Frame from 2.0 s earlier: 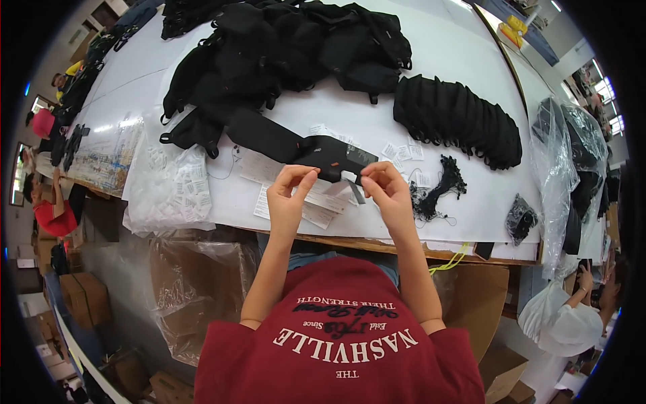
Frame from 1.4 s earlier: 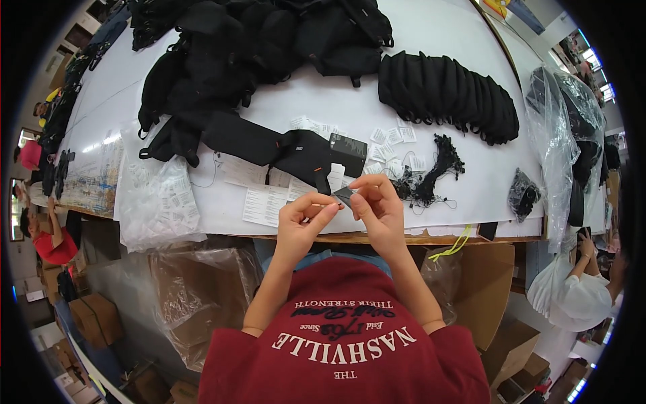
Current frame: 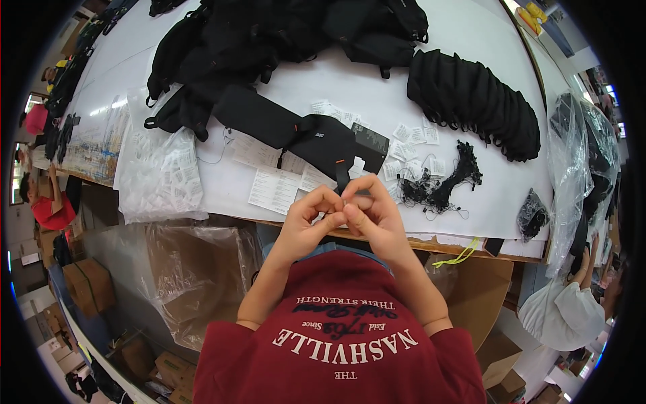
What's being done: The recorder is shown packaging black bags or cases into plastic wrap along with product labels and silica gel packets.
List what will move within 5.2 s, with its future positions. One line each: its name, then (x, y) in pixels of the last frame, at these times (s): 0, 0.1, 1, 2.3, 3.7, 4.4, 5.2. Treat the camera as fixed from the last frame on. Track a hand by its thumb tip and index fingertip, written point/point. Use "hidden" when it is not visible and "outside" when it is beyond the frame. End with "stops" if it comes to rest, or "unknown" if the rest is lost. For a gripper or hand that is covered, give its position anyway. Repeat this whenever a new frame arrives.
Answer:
black zippered pouch: (323, 144) (323, 146) (316, 144) (332, 195) (341, 256) (356, 270) (365, 237)
black and white hang tags on a string: (355, 172) (354, 174) (358, 206) hidden (427, 178) (410, 184) hidden
left hand: (345, 218)/(339, 211) (341, 215)/(336, 209) (364, 245)/(358, 241) (316, 208)/(334, 192) (322, 261)/(327, 250) (342, 273)/(342, 263) (353, 246)/(356, 239)
right hand: (348, 208)/(347, 196) (347, 200)/(344, 190) (325, 162)/(314, 145) (386, 207)/(372, 188) (440, 175)/(432, 175) (420, 177)/(410, 192) (370, 238)/(374, 236)

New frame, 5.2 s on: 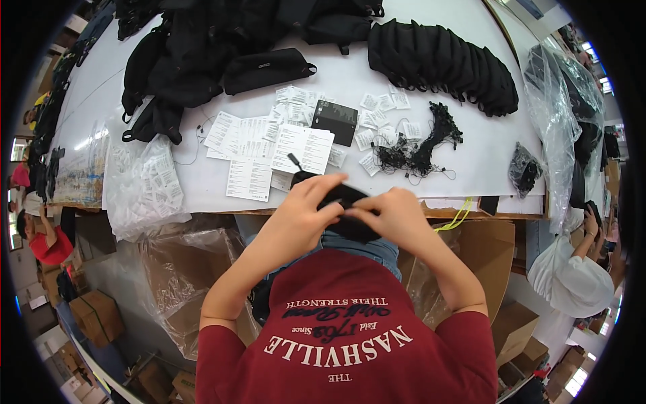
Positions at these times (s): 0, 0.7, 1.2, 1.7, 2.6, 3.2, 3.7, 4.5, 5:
black zippered pouch: (341, 206) (328, 221) (331, 179) (295, 154) (290, 165) (295, 172) (317, 182) (279, 169) (329, 179)
small white silica gel packet: hidden (286, 113) (329, 147) hidden hidden hidden hidden hidden hidden
left hand: (335, 223)/(336, 214) (289, 120)/(278, 118) (310, 134)/(308, 121) (276, 165)/(303, 153) (278, 168)/(281, 151) (287, 170)/(289, 154) (314, 185)/(307, 162) (272, 164)/(278, 152) (293, 188)/(252, 141)
right hand: (352, 213)/(358, 211) (354, 246)/(360, 234) (359, 204)/(354, 184) (331, 195)/(329, 181) (339, 180)/(354, 195) (328, 202)/(323, 173) (364, 154)/(379, 130) (334, 225)/(328, 212) (360, 209)/(366, 171)

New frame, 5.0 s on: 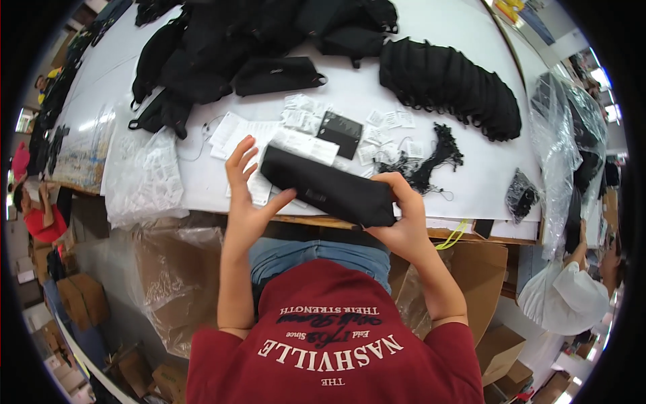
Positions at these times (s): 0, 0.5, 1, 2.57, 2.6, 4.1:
black zippered pouch: (328, 189) (354, 212) (435, 51) (397, 53) stops
thin black tag string: hidden hidden hidden (400, 142) (401, 144) (349, 190)
left hand: (292, 194)/(256, 144) (320, 208)/(313, 188) (261, 146)/(270, 139) (267, 162)/(262, 147) (264, 164)/(262, 148) (334, 201)/(331, 186)
right hand: (356, 221)/(365, 184) (392, 218)/(393, 196) (441, 86)/(452, 74) (392, 151)/(396, 152) (391, 153)/(395, 155) (349, 196)/(353, 194)

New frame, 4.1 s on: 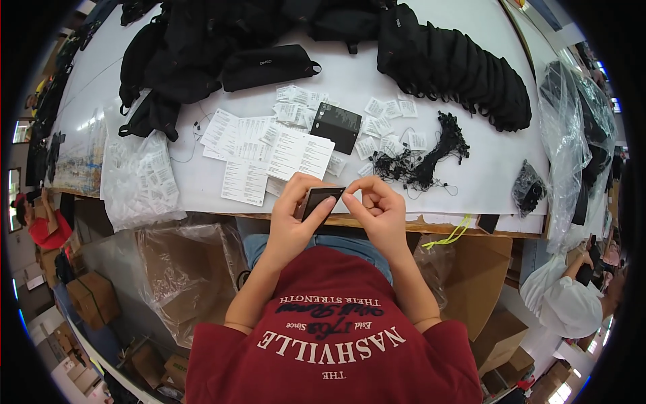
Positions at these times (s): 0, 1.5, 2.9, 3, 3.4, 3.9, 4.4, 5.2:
black zippered pouch: (268, 68) (268, 68) (268, 68) (268, 68) (261, 70) (340, 121) (340, 129) (337, 133)
white printed label: hidden hidden (339, 218) (349, 212) (371, 230) hidden hidden (367, 177)
black card hang tag: (321, 202) (321, 204) (329, 203) (334, 189) (349, 214) (358, 170) (352, 181) (367, 174)
thin black tag string: (346, 191) (342, 194) (341, 193) (351, 192) (362, 208) (362, 162) (357, 173) (368, 194)
left hand: (331, 203)/(327, 187) (332, 201)/(327, 185) (341, 175)/(338, 175) (344, 134)/(340, 132) (306, 79)/(312, 68) (347, 158)/(342, 152) (351, 174)/(351, 167) (358, 199)/(355, 196)
right hand: (347, 198)/(351, 195) (342, 201)/(346, 199) (345, 200)/(346, 202) (350, 197)/(352, 202) (363, 211)/(360, 213) (369, 170)/(372, 171) (367, 182)/(369, 179) (378, 191)/(380, 181)

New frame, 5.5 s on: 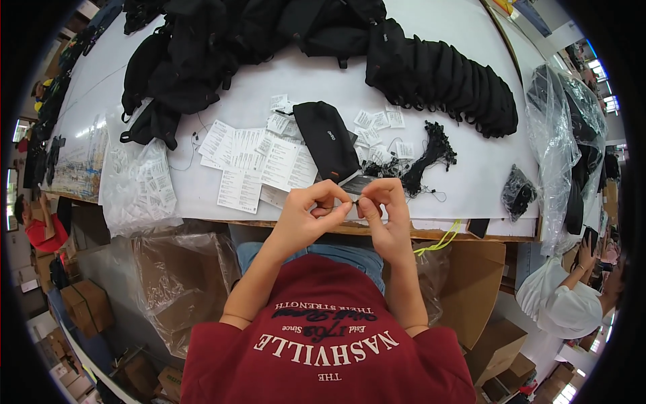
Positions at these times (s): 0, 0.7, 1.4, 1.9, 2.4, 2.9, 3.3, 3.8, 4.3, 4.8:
black zippered pouch: (326, 140) (326, 140) (337, 146) (331, 157) (319, 174) (311, 163) (328, 182) (279, 163) (290, 186) (310, 194)
white printed label: (354, 184) hidden hidden hidden hidden hidden hidden (412, 182) (388, 147) (336, 164)
black card hang tag: (354, 183) (351, 193) hidden hidden hidden (339, 193) (331, 218) (414, 190) (385, 156) (336, 171)
thin black tag string: (355, 203) (352, 215) hidden hidden hidden hidden hidden (372, 176) (353, 194) (359, 215)
left hand: (347, 209)/(343, 205) (345, 220)/(342, 215) (361, 251)/(361, 243) (324, 177)/(329, 159) (311, 185)/(319, 174) (293, 177)/(291, 166) (304, 193)/(298, 181) (250, 180)/(243, 171) (278, 193)/(276, 184) (302, 198)/(301, 191)
right hand: (361, 199)/(366, 191) (354, 213)/(361, 203) (336, 162)/(344, 149) (359, 172)/(362, 167) (350, 184)/(352, 180) (343, 212)/(362, 166) (340, 218)/(342, 198) (415, 193)/(411, 197) (394, 164)/(398, 153) (351, 178)/(355, 165)

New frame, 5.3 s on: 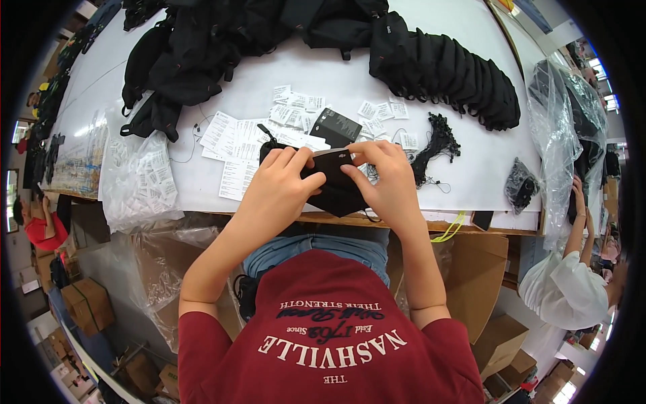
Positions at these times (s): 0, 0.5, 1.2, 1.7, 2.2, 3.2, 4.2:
black zippered pouch: (325, 186) (328, 174) (359, 150) (365, 151) (367, 149) (285, 158) (347, 198)
left hand: (313, 190)/(313, 181) (314, 187)/(322, 177) (291, 111)/(284, 96) (281, 101)/(278, 97) (283, 110)/(275, 104) (267, 165)/(289, 142) (346, 197)/(348, 173)
right hand: (350, 167)/(353, 151) (352, 173)/(356, 160) (381, 173)/(383, 167) (383, 176)/(384, 170) (386, 176)/(386, 168) (363, 195)/(367, 186) (385, 160)/(382, 138)

